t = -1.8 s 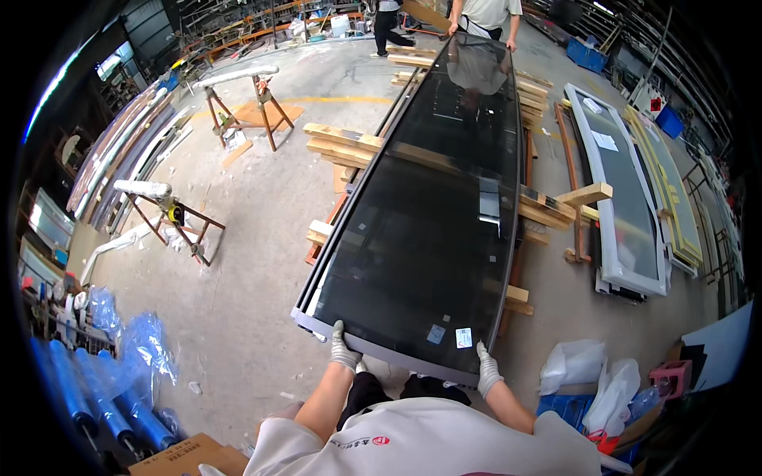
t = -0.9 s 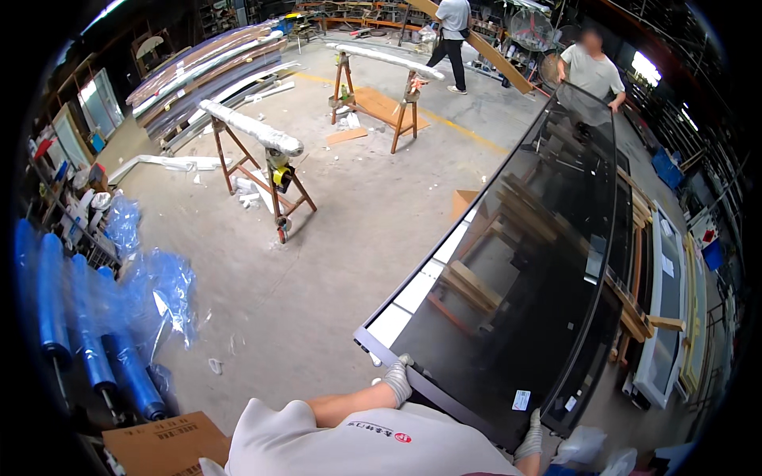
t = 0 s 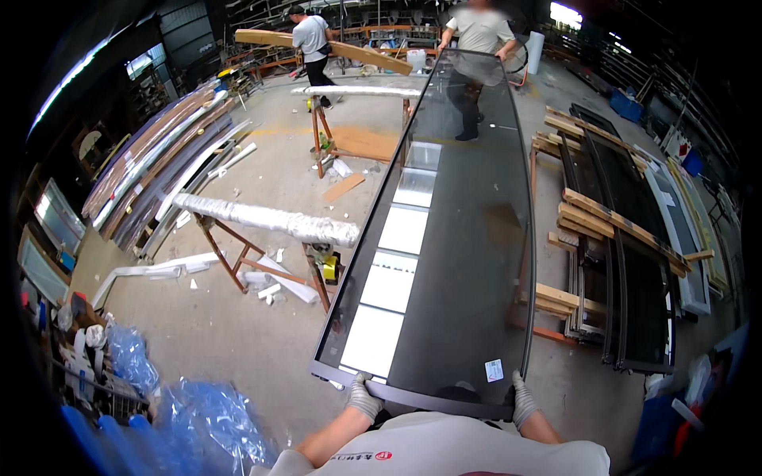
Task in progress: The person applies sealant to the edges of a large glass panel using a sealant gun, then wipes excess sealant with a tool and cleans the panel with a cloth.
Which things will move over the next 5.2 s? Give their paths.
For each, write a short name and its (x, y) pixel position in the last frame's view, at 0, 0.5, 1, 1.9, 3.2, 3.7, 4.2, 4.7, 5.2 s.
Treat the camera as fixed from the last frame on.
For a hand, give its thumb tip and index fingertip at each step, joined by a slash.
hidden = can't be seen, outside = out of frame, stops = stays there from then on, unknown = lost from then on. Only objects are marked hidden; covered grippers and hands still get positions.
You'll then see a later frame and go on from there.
large dark-framed glass panel: (450, 202) (354, 190) (303, 179) (274, 188) stops
black red-tipped air gun with blue hose: hidden hidden hidden hidden hidden hidden hidden (413, 417) (352, 359)
left hand: (369, 373)/(372, 373) (274, 340)/(279, 339) (211, 306)/(212, 311) (235, 356)/(240, 362) (468, 434)/(466, 432) (486, 475)/(481, 473) (492, 463)/(484, 464) (383, 399)/(395, 407) (303, 339)/(325, 346)
right hand: (518, 367)/(501, 381) (403, 342)/(392, 355) (302, 332)/(304, 344) (288, 282)/(308, 274) unknown

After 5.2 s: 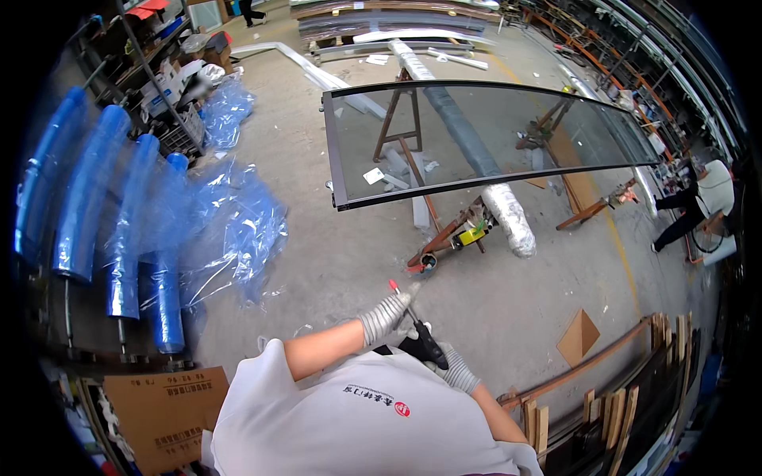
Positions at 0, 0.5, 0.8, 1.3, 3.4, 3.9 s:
black red-tipped air gun with blue hose: (424, 337) (445, 277) (543, 214) (428, 187) (641, 217) (636, 233)
left hand: (414, 286)/(422, 310) (365, 225)/(346, 203) (385, 221)/(370, 187) (386, 213)/(376, 182) (600, 190)/(595, 170) (600, 181)/(598, 171)
right hand: (425, 365)/(430, 346) (455, 301)/(454, 295) (531, 229)/(532, 231) (445, 209)/(445, 212) (635, 224)/(635, 229) (642, 247)/(641, 250)

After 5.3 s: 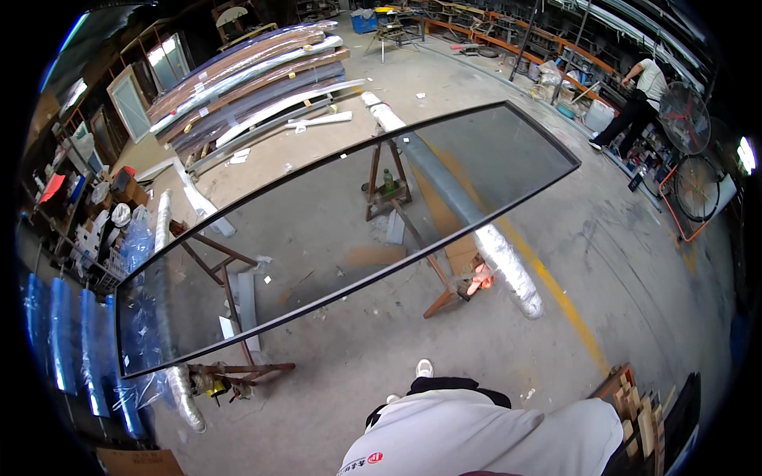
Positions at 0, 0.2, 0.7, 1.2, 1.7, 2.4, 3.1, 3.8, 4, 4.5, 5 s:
black red-tipped air gun with blue hose: hidden hidden hidden (413, 367) (358, 338) (520, 216) (485, 210) (344, 295) (416, 267) (541, 237) (563, 183)
left hand: (352, 412)/(352, 415) (348, 413)/(349, 416) (332, 413)/(332, 418) (370, 415)/(370, 406) (324, 461)/(294, 442) (383, 358)/(369, 365) (381, 340)/(371, 345) (307, 433)/(306, 436) (315, 414)/(314, 418) (391, 361)/(377, 365) (478, 287)/(465, 296)
right hand: (506, 388)/(507, 394) (503, 402)/(504, 408) (491, 386)/(495, 390) (370, 396)/(378, 369) (343, 356)/(343, 368) (507, 214)/(495, 220) (489, 214)/(477, 226) (349, 296)/(341, 315) (415, 271)/(399, 284) (531, 237)/(514, 244) (546, 189)/(542, 200)

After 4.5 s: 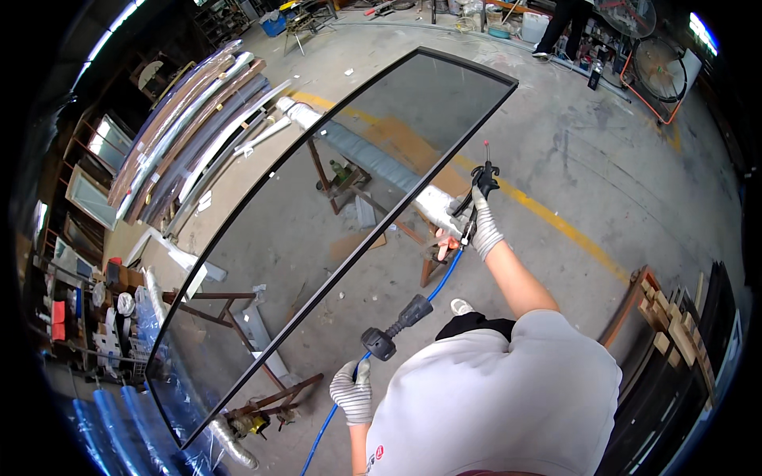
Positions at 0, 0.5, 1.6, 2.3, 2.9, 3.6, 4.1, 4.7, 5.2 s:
black red-tipped air gun with blue hose: (483, 184) (497, 113) (515, 167) (573, 258) (574, 151) (466, 128) (503, 94) (524, 111) (490, 116)
left hand: (367, 362)/(359, 367) (425, 264)/(416, 277) (396, 293)/(400, 301) (434, 304)/(437, 314) (488, 283)/(492, 284) (453, 273)/(459, 281) (477, 228)/(478, 238) (473, 221)/(469, 230) (499, 243)/(501, 250)
right hand: (477, 185)/(462, 199) (483, 124)/(484, 137) (502, 180)/(496, 181) (564, 263)/(558, 266) (571, 169)/(561, 169) (475, 129)/(466, 147) (504, 99)/(499, 109) (518, 118)/(512, 125) (497, 120)/(488, 137)

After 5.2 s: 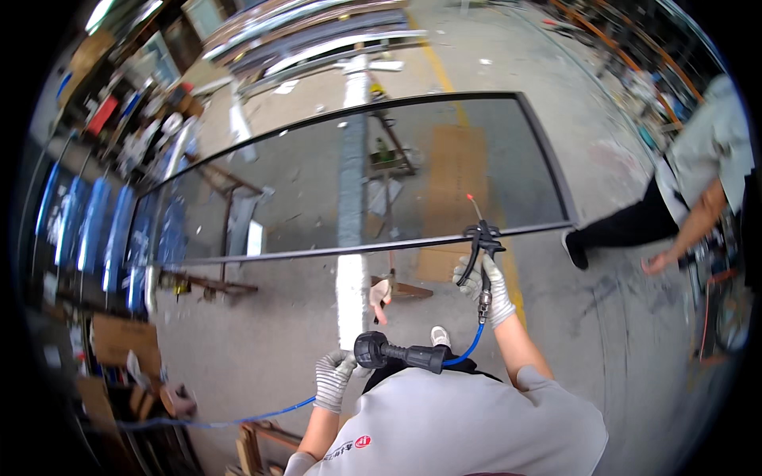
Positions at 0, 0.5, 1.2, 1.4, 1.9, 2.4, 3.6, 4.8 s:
black red-tipped air gun with blue hose: (486, 244) (418, 266) (276, 340) (250, 345) (305, 327) (318, 322) (368, 257) (186, 220)
left hand: (353, 355)/(354, 360) (319, 397)/(312, 397) (293, 368)/(294, 365) (250, 378)/(284, 395) (314, 361)/(308, 354) (318, 354)/(332, 365) (312, 369)/(320, 371) (188, 331)/(187, 336)
right hand: (491, 254)/(467, 260) (427, 238)/(429, 251) (264, 352)/(272, 344) (265, 368)/(267, 331) (298, 341)/(306, 336) (315, 343)/(318, 325) (358, 254)/(358, 267) (193, 216)/(193, 230)

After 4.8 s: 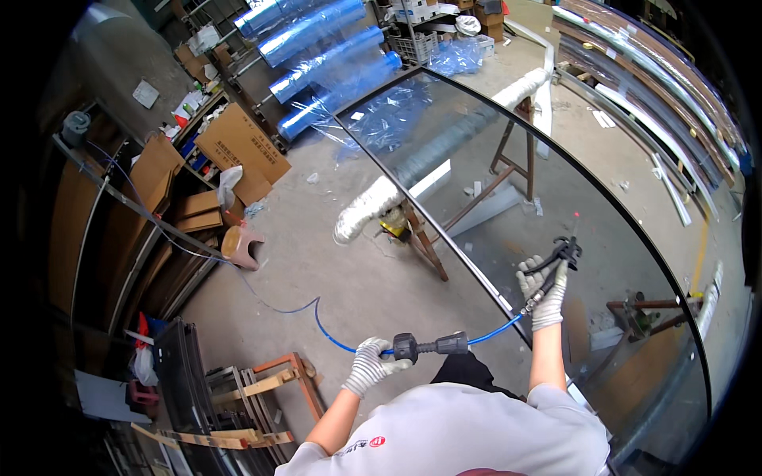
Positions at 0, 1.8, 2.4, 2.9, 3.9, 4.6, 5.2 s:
black red-tipped air gun with blue hose: (560, 259) (239, 177) (111, 239) (100, 244) (104, 181) (103, 184) hidden
left hand: (409, 369)/(391, 357) (235, 207)/(236, 207) (120, 243)/(125, 241) (109, 251)/(113, 252) (110, 184)/(112, 184) (114, 185)/(114, 188) (164, 167)/(163, 166)
right hand: (566, 260)/(538, 261) (240, 174)/(238, 186) (219, 190)/(225, 194) (244, 205)/(247, 207) (257, 193)/(259, 195) (252, 234)/(255, 239) (240, 246)/(248, 253)

